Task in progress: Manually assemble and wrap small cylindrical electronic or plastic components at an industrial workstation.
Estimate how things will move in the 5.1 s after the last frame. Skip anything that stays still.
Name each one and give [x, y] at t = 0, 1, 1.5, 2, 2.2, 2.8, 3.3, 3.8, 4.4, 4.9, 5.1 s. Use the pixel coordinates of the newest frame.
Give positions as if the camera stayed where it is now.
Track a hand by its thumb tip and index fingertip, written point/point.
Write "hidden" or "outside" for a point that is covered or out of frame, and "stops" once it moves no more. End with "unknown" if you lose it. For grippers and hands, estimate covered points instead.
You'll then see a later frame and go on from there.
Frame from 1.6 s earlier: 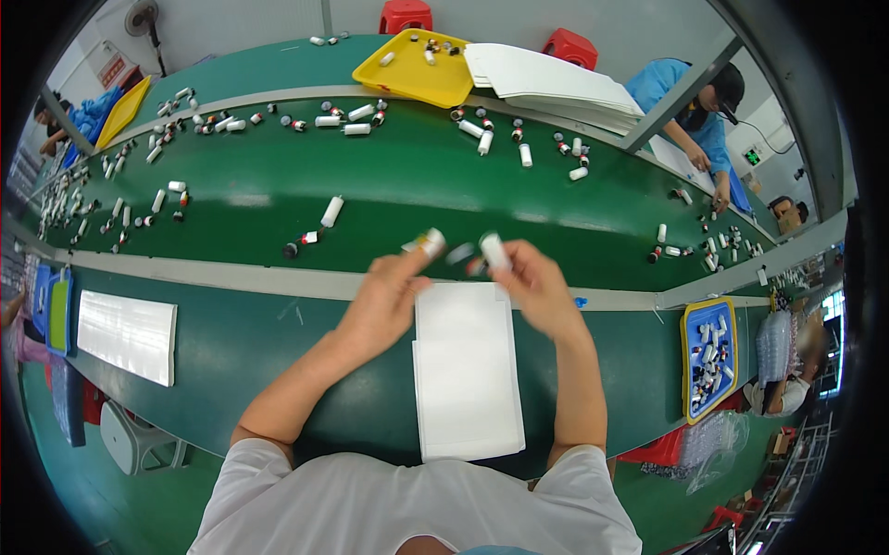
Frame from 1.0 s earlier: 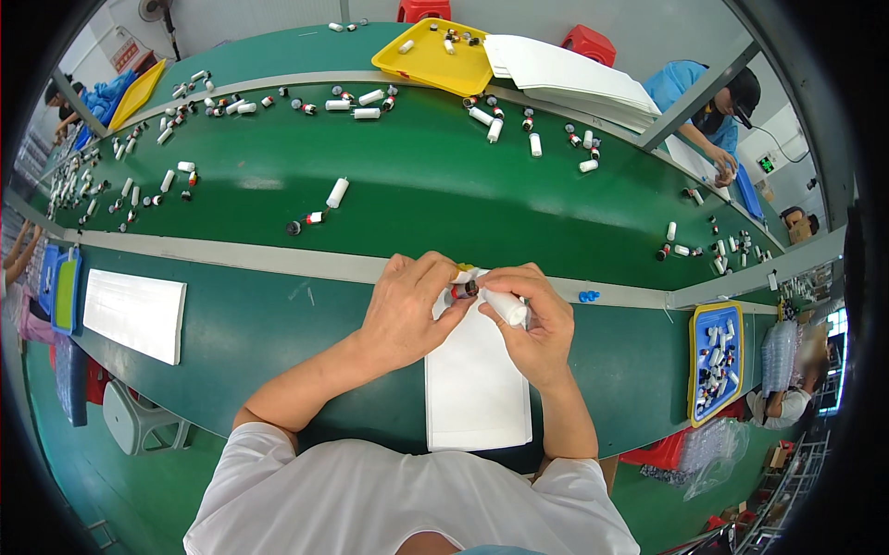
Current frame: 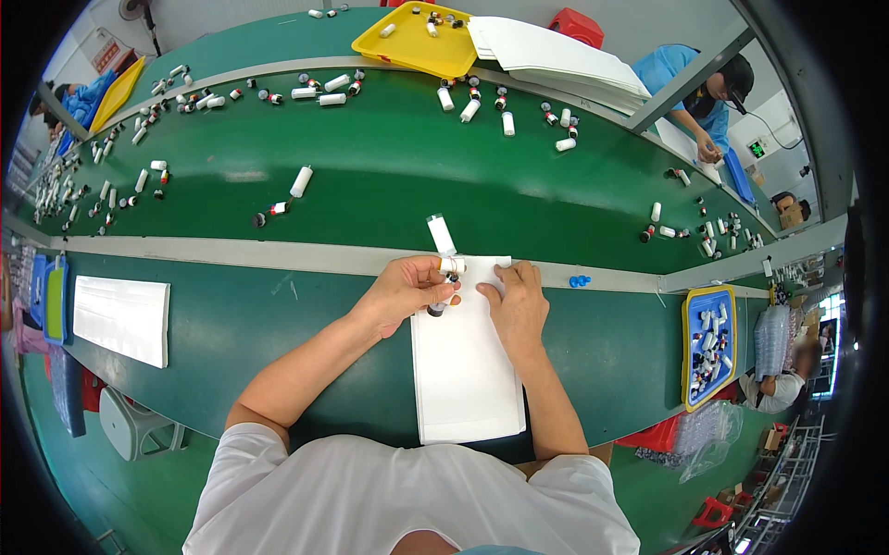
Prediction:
white cylindrical component with red and black end: [444, 264] [465, 263] [482, 259] [495, 275] [518, 309] [349, 171] stops
white cylindrical component with red and black end: [653, 221] [653, 221] [653, 221] [653, 221] [653, 221] [585, 193] [563, 261] [556, 276] [540, 255] [530, 256] [528, 258]
left hand: [453, 290]/[460, 272] [475, 297]/[481, 273] [480, 297]/[488, 269] [498, 303]/[507, 289] [506, 336]/[519, 332] [408, 222]/[406, 191] [518, 296]/[525, 272] [522, 271]/[526, 254] [531, 279]/[537, 265] [521, 272]/[524, 267] [522, 273]/[524, 267]
right hand: [484, 289]/[500, 272] [486, 292]/[494, 280] [488, 293]/[508, 285] [498, 293]/[522, 274] [500, 336]/[489, 268] [579, 203]/[589, 189] [540, 281]/[540, 247] [558, 274]/[559, 258] [532, 286]/[548, 269] [536, 288]/[539, 271] [544, 287]/[557, 269]

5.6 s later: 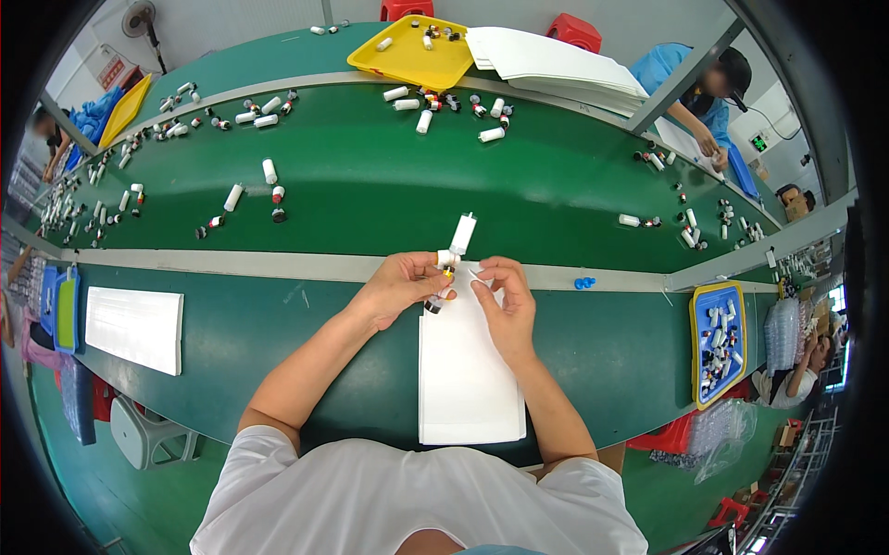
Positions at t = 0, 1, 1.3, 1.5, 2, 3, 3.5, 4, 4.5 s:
white cylindrical component with red and black end: [453, 258] [504, 360] [407, 199] [342, 187] stops
white cylindrical component with red and black end: [636, 222] [636, 222] [642, 223] [580, 214] [554, 292] [521, 266] [522, 268] [535, 265] [549, 273]
left hand: [449, 278]/[457, 268] [489, 343]/[498, 346] [420, 251]/[415, 206] [425, 249]/[429, 203] [518, 318]/[519, 300] [515, 299]/[523, 279] [508, 301]/[514, 286] [527, 301]/[532, 281] [538, 308]/[545, 285]
right hand: [474, 287]/[482, 273] [485, 310]/[489, 282] [632, 220]/[640, 203] [575, 225]/[577, 217] [534, 300]/[538, 278] [530, 296]/[546, 274] [530, 297]/[535, 280] [549, 296]/[550, 289] [545, 304]/[549, 298]

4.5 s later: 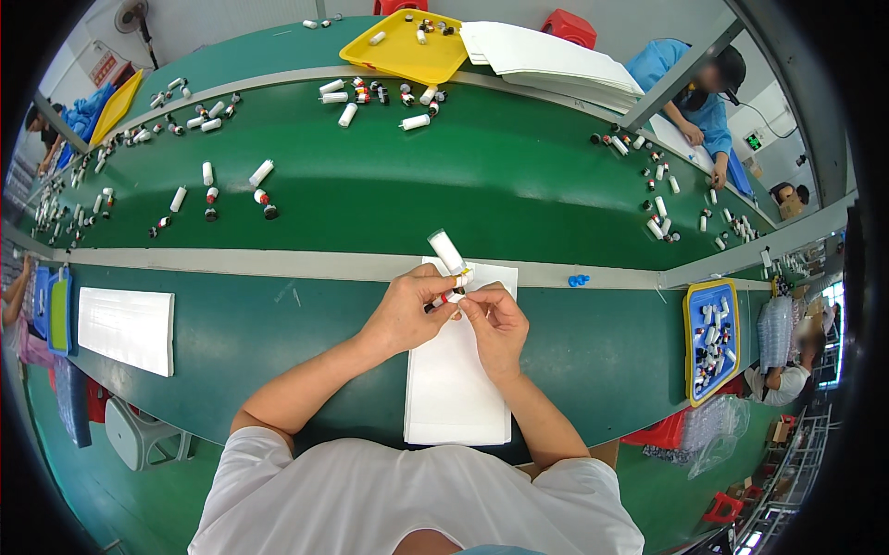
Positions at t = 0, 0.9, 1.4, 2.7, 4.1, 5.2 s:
white cylindrical component with red and black end: [449, 269] [353, 198] [315, 184] [329, 186] stops
white cylindrical component with red and black end: [653, 222] [649, 217] [603, 212] [537, 295] [513, 261] [521, 274]
left hand: [455, 308]/[464, 283] [350, 224]/[332, 213] [350, 211]/[344, 190] [508, 299]/[518, 287] [512, 290]/[514, 279] [515, 278]/[517, 261]
right hand: [464, 304]/[469, 297] [635, 226]/[649, 208] [604, 199]/[592, 198] [523, 287]/[538, 267] [520, 302]/[529, 274] [588, 240]/[594, 226]

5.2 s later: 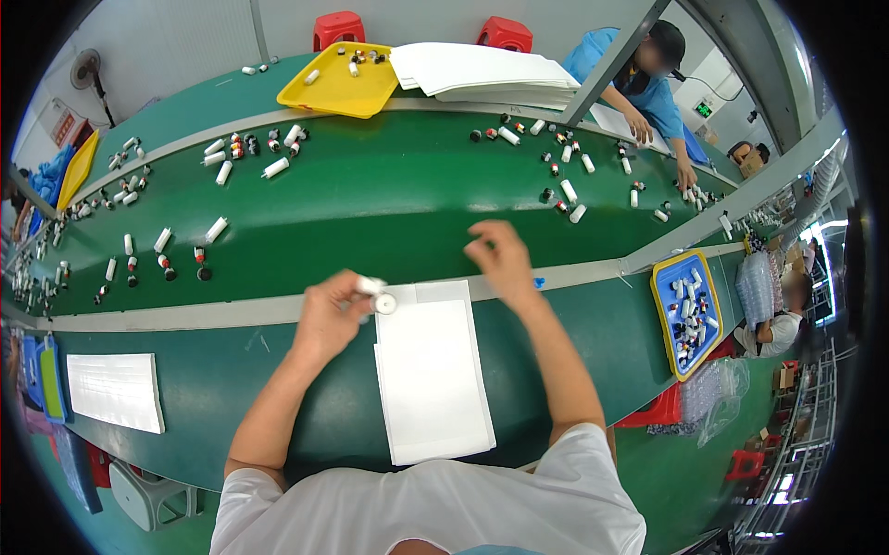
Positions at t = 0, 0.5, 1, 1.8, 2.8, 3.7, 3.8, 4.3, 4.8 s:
white cylindrical component with red and black end: [381, 300] [289, 272] stops
white cylindrical component with red and black end: [572, 211] [466, 247] [448, 316] [418, 277] [418, 262] [448, 267] [450, 268] [458, 268] [466, 266]
left hand: [377, 304]/[375, 286] [370, 285]/[385, 253] [424, 321]/[421, 307] [390, 262]/[408, 256] [400, 258]/[411, 245] [450, 284]/[453, 274] [452, 285]/[455, 274] [459, 286]/[462, 273] [464, 281]/[467, 270]
right hand: [471, 247]/[476, 231] [479, 253]/[480, 247] [448, 323]/[448, 304] [453, 308]/[455, 294] [462, 308]/[457, 292] [467, 309]/[470, 291] [468, 308]/[473, 290] [469, 310]/[472, 292] [480, 299]/[486, 286]

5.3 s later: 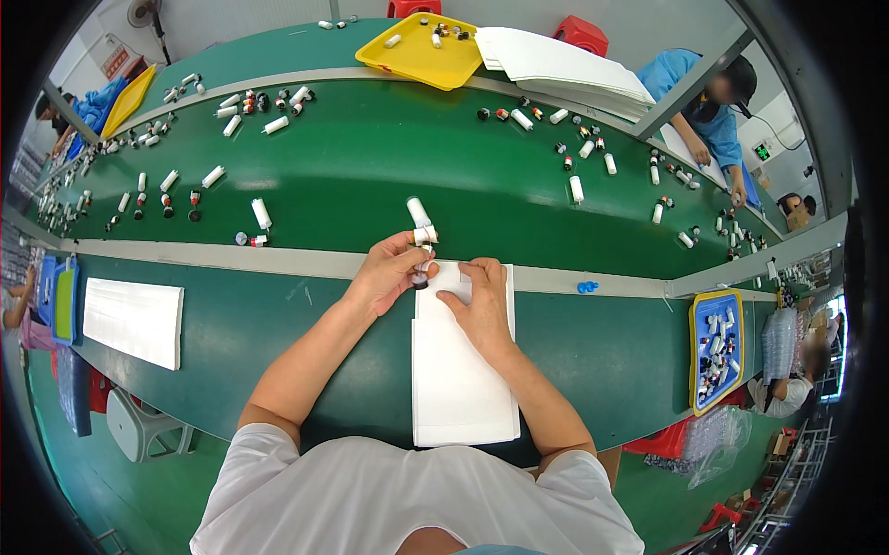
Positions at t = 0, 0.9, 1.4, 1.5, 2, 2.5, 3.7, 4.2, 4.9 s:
white cylindrical component with red and black end: [420, 239] [434, 238] [453, 243] [454, 243] [491, 265] [498, 258] [548, 301] [398, 183] [406, 183]
white cylindrical component with red and black end: [574, 182] [574, 182] [574, 182] [574, 182] [574, 182] [574, 182] [574, 182] [551, 185] [571, 285]
left hand: [429, 251]/[435, 238] [441, 251]/[448, 239] [459, 263]/[464, 249] [460, 260]/[465, 249] [492, 287]/[497, 275] [504, 279]/[509, 265] [535, 318]/[538, 319] [402, 224]/[403, 200] [541, 284]/[536, 265]
right hand: [446, 294]/[464, 265] [459, 284]/[461, 273] [485, 272]/[487, 266] [485, 273]/[487, 266] [498, 268]/[498, 266] [523, 268]/[521, 266] [530, 318]/[511, 286] [544, 198]/[566, 159] [589, 290]/[633, 232]

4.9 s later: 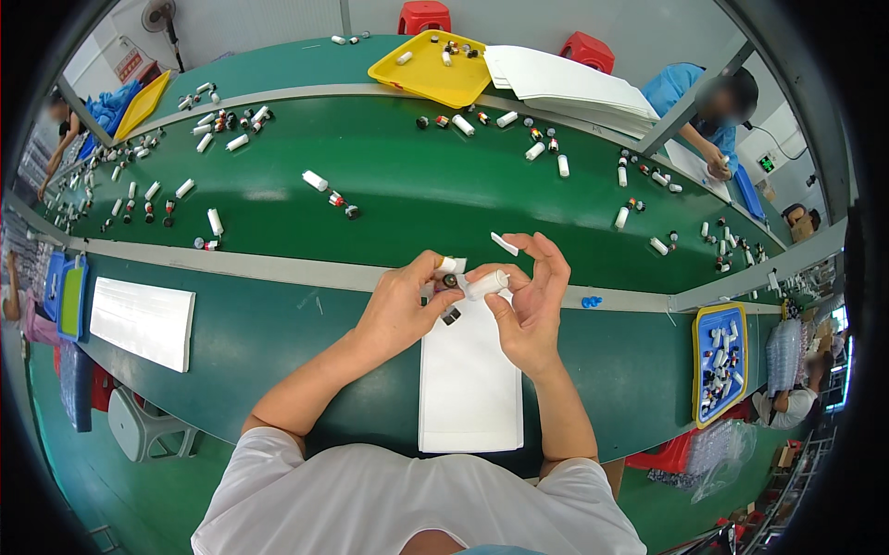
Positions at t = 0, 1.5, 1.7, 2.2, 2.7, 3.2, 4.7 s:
white cylindrical component with red and black end: [472, 291] [505, 298] [481, 259] [390, 224] stops
white label sheet: [471, 365] [471, 365] [471, 365] [471, 365] [471, 365] [519, 367] [562, 357]
left hand: [448, 290]/[442, 270] [497, 316]/[512, 300] [483, 279]/[476, 255] [472, 319]/[478, 251] [479, 311]/[487, 247] [519, 308]/[509, 263] [536, 287]/[536, 294]
right hand: [488, 296]/[536, 230] [503, 312]/[506, 255] [490, 299]/[492, 260] [482, 305]/[489, 287] [494, 302]/[492, 277] [532, 288]/[533, 280] [559, 293]/[569, 287]

